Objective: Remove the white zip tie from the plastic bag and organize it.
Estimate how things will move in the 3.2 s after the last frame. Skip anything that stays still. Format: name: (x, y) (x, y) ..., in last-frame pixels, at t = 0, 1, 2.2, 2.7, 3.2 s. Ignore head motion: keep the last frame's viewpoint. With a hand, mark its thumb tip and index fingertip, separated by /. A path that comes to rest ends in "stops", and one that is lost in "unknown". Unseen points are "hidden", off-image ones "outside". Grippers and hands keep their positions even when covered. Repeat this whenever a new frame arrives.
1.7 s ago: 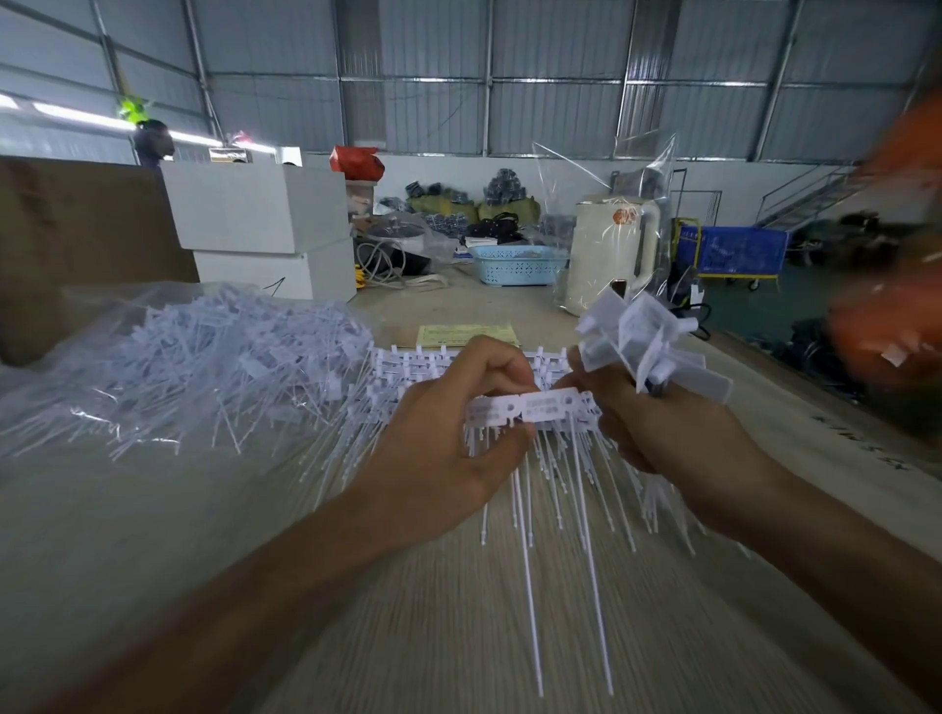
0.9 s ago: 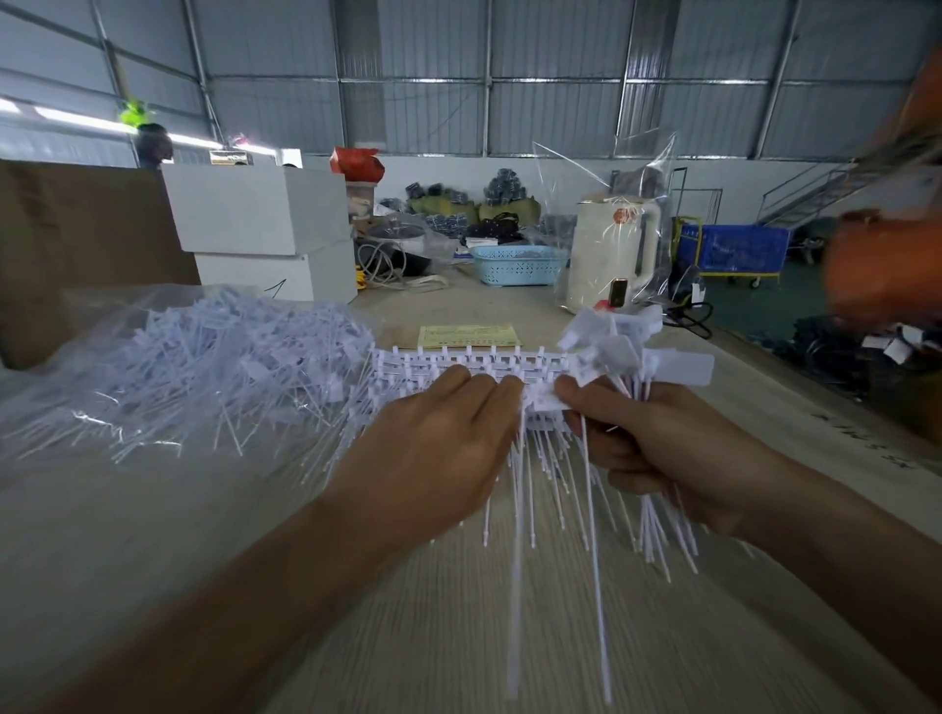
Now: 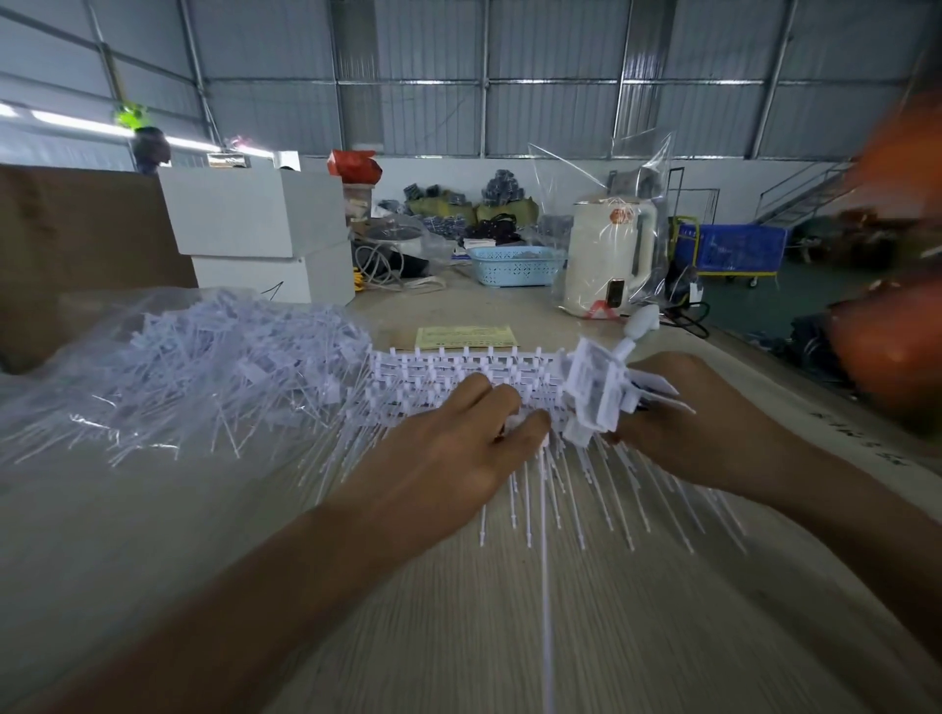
bunch of white tag zip ties: (606, 395) (603, 381) hidden (448, 327) outside
clear plastic bag of white zip ties: (213, 371) (213, 371) (213, 371) (213, 371) (196, 358)
left hand: (511, 435)/(548, 431) (546, 411)/(539, 315) unknown
right hand: (598, 400)/(629, 434) (544, 380)/(539, 397) unknown

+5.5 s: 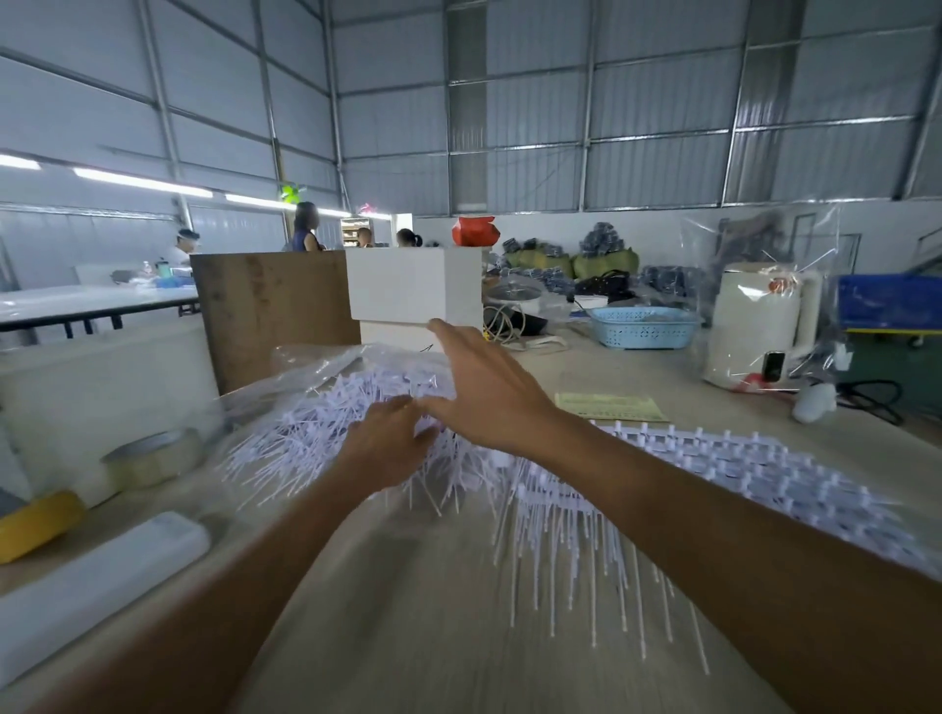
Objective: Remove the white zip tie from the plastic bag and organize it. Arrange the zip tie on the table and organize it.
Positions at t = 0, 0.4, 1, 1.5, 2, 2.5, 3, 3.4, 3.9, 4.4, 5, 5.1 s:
clear plastic bag of white zip ties: (361, 415) (375, 415) (379, 414) (418, 422) stops
long strip of white zip ties: hidden hidden hidden hidden hidden (634, 432) (628, 427) (642, 413) (631, 322) (721, 356) (615, 477) (640, 447)
left hand: (434, 430)/(427, 406) (425, 499)/(424, 447) (437, 452)/(429, 465) (556, 510)/(533, 517) (548, 446)/(555, 458) (653, 421)/(647, 400) (641, 424)/(629, 407) (645, 410)/(649, 401) (636, 322)/(646, 306) (702, 354)/(723, 346) (631, 405)/(671, 396) (641, 414)/(678, 401)
right hand: (417, 397)/(430, 315) (413, 459)/(461, 399) (509, 432)/(502, 406) (803, 509)/(795, 528) (811, 520)/(805, 540) (808, 526)/(783, 514) (807, 526)/(785, 513) (811, 527)/(789, 513) (810, 527)/(788, 512) (843, 503)/(816, 484) outside (920, 483)/(902, 478)

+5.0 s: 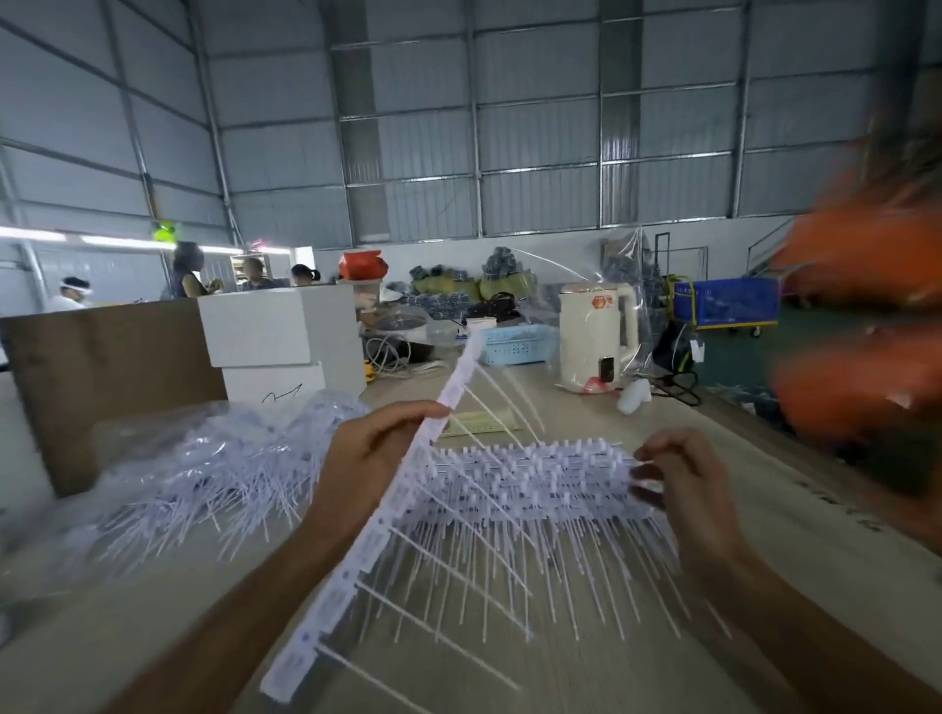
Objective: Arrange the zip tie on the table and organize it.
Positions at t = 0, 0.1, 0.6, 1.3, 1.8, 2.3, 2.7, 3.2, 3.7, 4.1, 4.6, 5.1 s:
long strip of white zip ties: (400, 486) (421, 457) (459, 446) (424, 513) (414, 572) (423, 562) (419, 571) (409, 568) (418, 572) (418, 563) (419, 569) (415, 556)
left hand: (413, 423)/(442, 412) (422, 429)/(446, 415) (447, 448)/(488, 449) (499, 487)/(476, 505) (514, 501)/(520, 468) (531, 514)/(535, 512) (542, 516)/(542, 515) (564, 532)/(535, 496) (539, 540)/(535, 516) (528, 523)/(530, 519) (532, 519)/(526, 543) (557, 552)/(562, 521)
right hand: (656, 457)/(646, 450) (635, 452)/(623, 451) (613, 445)/(581, 429) (577, 470)/(554, 491) (556, 466)/(541, 521) (558, 494)/(574, 517) (568, 487)/(578, 487) (562, 486)/(548, 517) (550, 490)/(560, 530) (546, 514)/(554, 528) (546, 514)/(562, 528) (602, 468)/(583, 473)

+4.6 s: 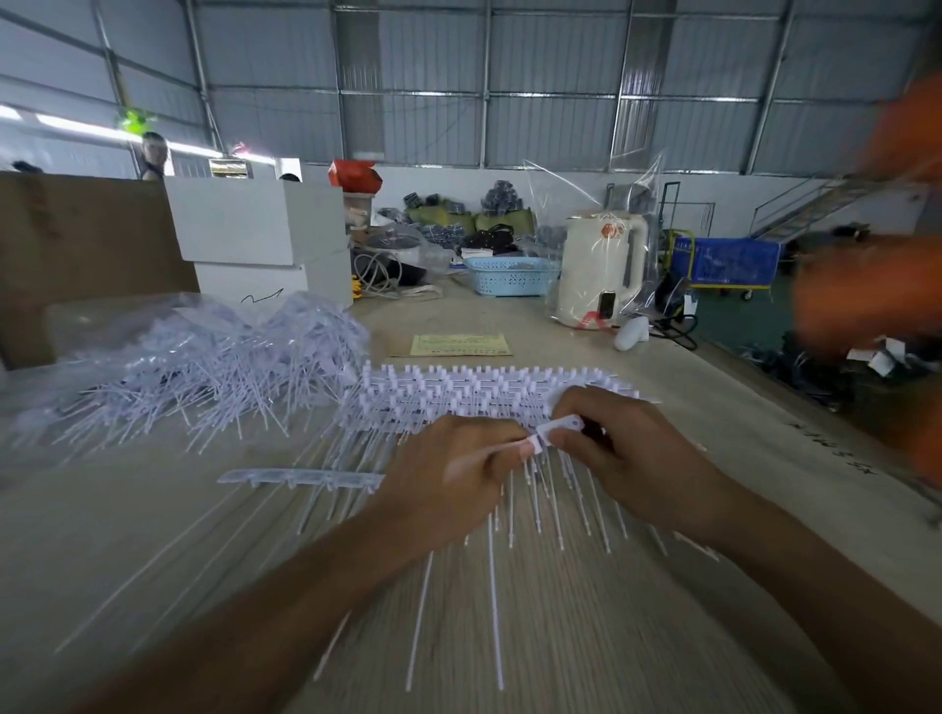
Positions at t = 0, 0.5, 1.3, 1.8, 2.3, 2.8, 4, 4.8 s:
long strip of white zip ties: (405, 474) (402, 460) (419, 466) (418, 468) (406, 472) (403, 474) (431, 470) (423, 473)
bunch of white tag zip ties: hidden (614, 391) (598, 430) (593, 429) (621, 402) (571, 441) (592, 435) (564, 450)
left hand: (532, 433)/(521, 458) (557, 466)/(564, 437) (528, 451)/(531, 435) (528, 425)/(519, 452) (549, 475)/(551, 461) (541, 466)/(518, 437) (521, 443)/(520, 463) (538, 460)/(522, 440)
right hand: (548, 429)/(565, 443) (611, 387)/(590, 391) (549, 423)/(562, 437) (550, 429)/(568, 435) (600, 398)/(605, 411) (552, 426)/(530, 432) (545, 437)/(554, 443) (557, 430)/(527, 432)

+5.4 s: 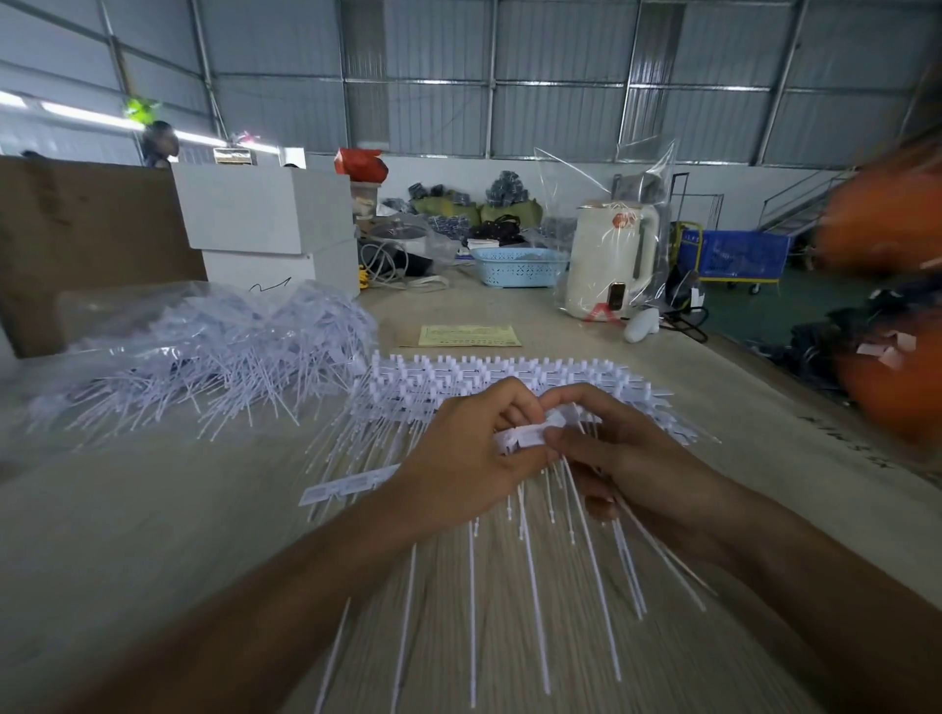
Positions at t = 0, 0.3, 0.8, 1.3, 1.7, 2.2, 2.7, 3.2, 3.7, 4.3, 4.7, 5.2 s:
long strip of white zip ties: (442, 458) (456, 444) (456, 457) (437, 450) (455, 455) (501, 453) (503, 444) (502, 440) (498, 433) (502, 426) (493, 429) (502, 417)
bunch of white tag zip ties: (586, 427) (604, 410) (596, 421) (585, 424) (589, 417) (596, 414) (605, 375) (626, 363) (597, 382) (601, 380) (609, 365) (613, 373)
left hand: (550, 450)/(541, 427) (548, 449)/(554, 405) (541, 443)/(522, 458) (547, 453)/(545, 440) (552, 440)/(543, 435) (558, 445)/(556, 420) (556, 443)/(571, 406) (560, 438)/(546, 422) (566, 437)/(561, 406) (529, 411)/(538, 435) (546, 434)/(556, 414) (554, 424)/(541, 407)
right hand: (542, 431)/(531, 417) (565, 408)/(568, 409) (560, 433)/(556, 426) (577, 415)/(573, 418) (558, 413)/(546, 411) (553, 416)/(557, 413) (573, 420)/(574, 347) (592, 364)/(564, 366) (558, 405)/(579, 435) (564, 406)/(575, 438) (577, 390)/(595, 436) (567, 374)/(580, 441)

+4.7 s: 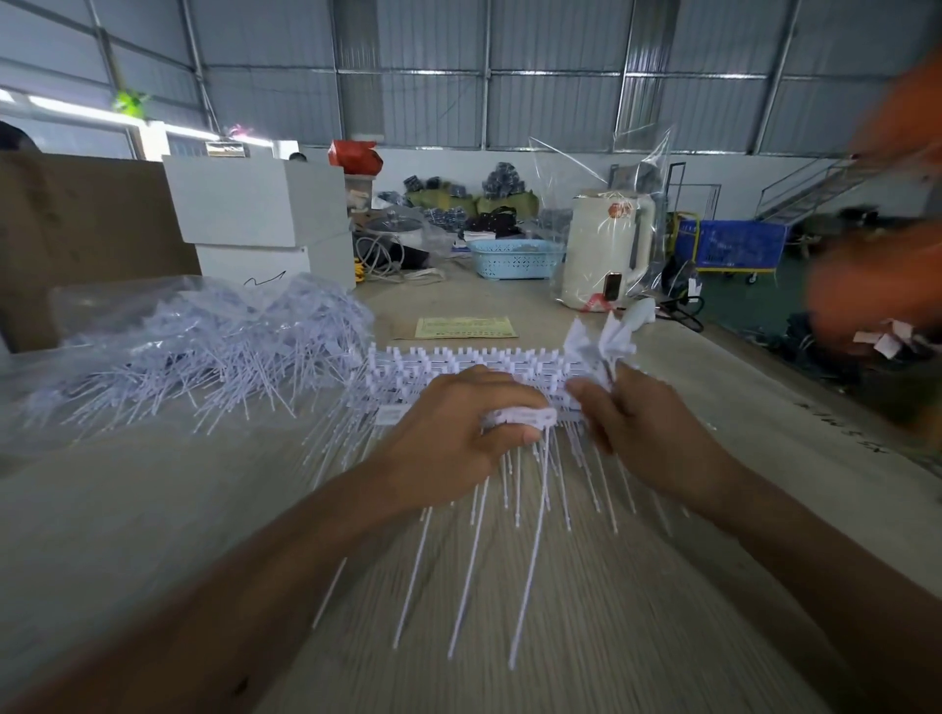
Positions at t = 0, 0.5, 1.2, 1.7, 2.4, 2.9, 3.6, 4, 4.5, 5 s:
long strip of white zip ties: (486, 418) (494, 406) (504, 392) (508, 405) (512, 398) (527, 377) (531, 386) (524, 396) (521, 393) (529, 375)
bunch of white tag zip ties: (601, 353) (603, 360) (609, 362) (585, 360) (588, 357) (626, 345) (597, 338) (577, 353) (603, 337) (616, 338)
left hand: (539, 422)/(548, 402) (546, 411)/(533, 396) (525, 397)/(525, 377) (519, 391)/(519, 403) (540, 402)/(540, 382) (525, 386)/(527, 354) (514, 386)/(529, 380) (516, 387)/(527, 413) (536, 402)/(540, 375) (523, 381)/(533, 352)
right hand: (570, 378)/(587, 424) (558, 363)/(572, 428) (557, 373)/(578, 417) (552, 393)/(596, 420) (544, 374)/(569, 424) (572, 363)/(603, 402) (562, 373)/(577, 415) (561, 390)/(595, 420) (569, 360)/(573, 410) (559, 365)/(567, 409)

